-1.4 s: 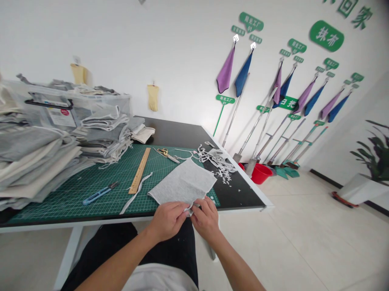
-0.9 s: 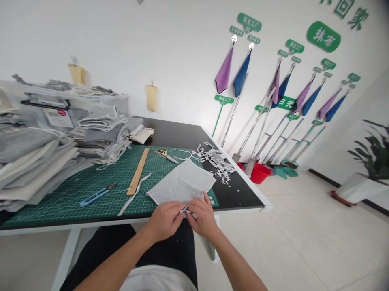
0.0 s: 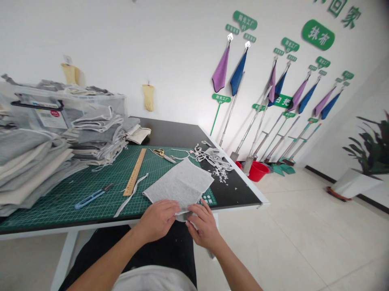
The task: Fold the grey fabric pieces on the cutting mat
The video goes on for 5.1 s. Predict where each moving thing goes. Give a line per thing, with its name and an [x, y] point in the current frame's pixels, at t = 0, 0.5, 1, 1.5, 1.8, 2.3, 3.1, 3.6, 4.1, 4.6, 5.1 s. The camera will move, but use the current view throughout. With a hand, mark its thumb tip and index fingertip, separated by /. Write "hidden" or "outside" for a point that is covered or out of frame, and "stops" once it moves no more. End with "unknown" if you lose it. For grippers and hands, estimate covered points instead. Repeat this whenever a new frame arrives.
grey fabric piece: [179, 185] [178, 186] [176, 185] [171, 181] [168, 183] [169, 182] [171, 181] [174, 181] stops
left hand: [174, 216]/[182, 211] [179, 224]/[186, 207] [171, 214]/[179, 209] [144, 197]/[151, 189] [186, 206]/[191, 200] [189, 194]/[188, 197] [185, 194]/[186, 191] [153, 197]/[159, 194] [160, 204]/[164, 202] [157, 207]/[161, 202] [160, 207]/[164, 204]
right hand: [190, 224]/[187, 221] [206, 194]/[205, 192] [207, 180]/[207, 178] [205, 184]/[203, 186] [208, 185]/[204, 185] [209, 185]/[205, 183] [208, 181]/[204, 180] [210, 181]/[206, 182] [207, 182]/[200, 181] [194, 191]/[188, 181] [170, 216]/[166, 203]

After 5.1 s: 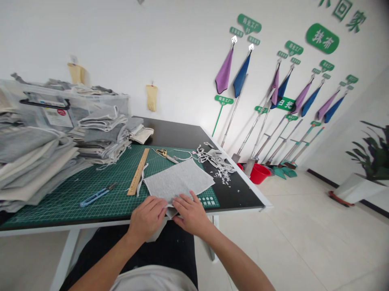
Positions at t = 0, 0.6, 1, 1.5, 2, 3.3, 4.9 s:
grey fabric piece: [178, 183] [178, 183] [179, 183] [179, 183] [178, 184] [179, 185] [171, 201]
left hand: [164, 207]/[168, 205] [165, 194]/[165, 189] [170, 213]/[172, 208] [167, 232]/[174, 222] [169, 242]/[175, 234] [169, 212]/[173, 208] [131, 171]/[132, 173]
right hand: [174, 217]/[170, 204] [174, 200]/[174, 199] [175, 199]/[175, 198] [175, 199]/[175, 198] [176, 198]/[175, 198] [180, 211]/[177, 223] [189, 217]/[187, 216]

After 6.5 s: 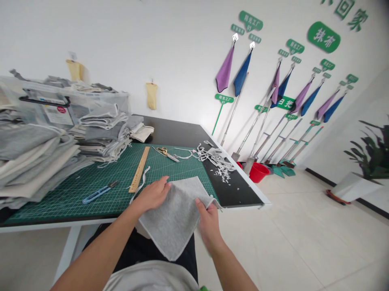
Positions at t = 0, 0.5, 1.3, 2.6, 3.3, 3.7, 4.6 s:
grey fabric piece: [175, 214] [184, 198] [184, 187] [179, 203] [182, 190] stops
left hand: [171, 183]/[170, 178] [168, 177]/[173, 177] [159, 184]/[162, 182] [160, 185]/[162, 179] [166, 176]/[167, 171] [173, 196]/[175, 190] [169, 200]/[169, 191]
right hand: [197, 200]/[193, 199] [209, 184]/[205, 181] [213, 183]/[210, 179] [202, 184]/[199, 180] [202, 180]/[200, 178] [200, 183]/[198, 177] [178, 194]/[178, 185]

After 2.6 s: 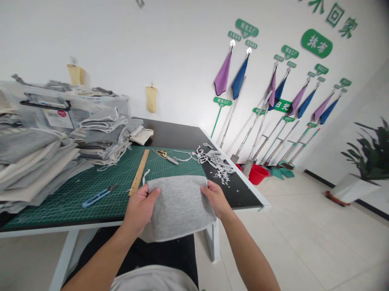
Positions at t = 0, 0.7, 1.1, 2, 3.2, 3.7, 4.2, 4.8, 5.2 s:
grey fabric piece: [179, 206] [182, 193] [184, 193] [185, 191] [184, 194] stops
left hand: [160, 188]/[162, 183] [166, 179]/[167, 174] [173, 199]/[174, 193] [168, 203]/[169, 194] [163, 222]/[162, 212] unknown
right hand: [202, 187]/[199, 182] [202, 183]/[200, 181] [199, 186]/[197, 180] [178, 197]/[178, 188] [162, 208]/[170, 191] [140, 251]/[142, 215] [146, 226]/[155, 198] [153, 217]/[157, 196] [151, 212]/[150, 199]

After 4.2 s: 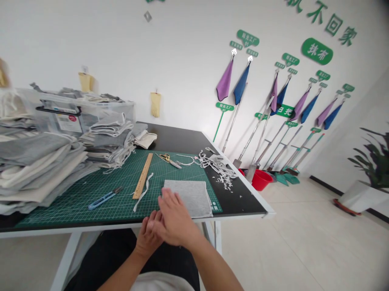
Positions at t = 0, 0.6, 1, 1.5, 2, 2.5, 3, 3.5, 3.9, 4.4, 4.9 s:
grey fabric piece: [188, 199] [188, 199] [188, 199] [186, 199] [186, 198] [183, 196] [183, 197] [185, 194] [180, 176] [174, 178] [159, 203]
right hand: [150, 229]/[159, 201] [158, 221]/[161, 200] [155, 216]/[154, 203] [185, 193]/[192, 183] [168, 198]/[172, 184] [169, 191]/[175, 178] [179, 185]/[178, 178] [183, 180]/[185, 180] [188, 158]/[189, 160] [191, 166]/[191, 164] [175, 183]/[176, 180]

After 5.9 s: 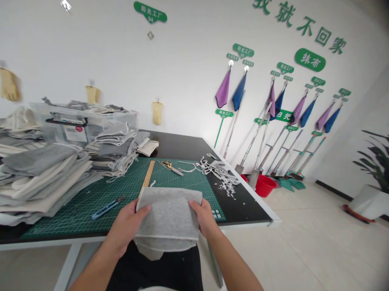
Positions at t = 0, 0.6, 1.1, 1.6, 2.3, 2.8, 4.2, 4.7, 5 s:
grey fabric piece: [169, 217] [177, 210] stops
left hand: [152, 204]/[154, 199] [156, 199]/[151, 189] [170, 212]/[172, 206] stops
right hand: [189, 202]/[188, 198] [196, 194]/[196, 190] [181, 202]/[181, 202] [179, 199]/[184, 179] [178, 201]/[180, 187] [176, 203]/[181, 180] [180, 196]/[186, 177] [175, 203]/[176, 190] [180, 199]/[183, 187]

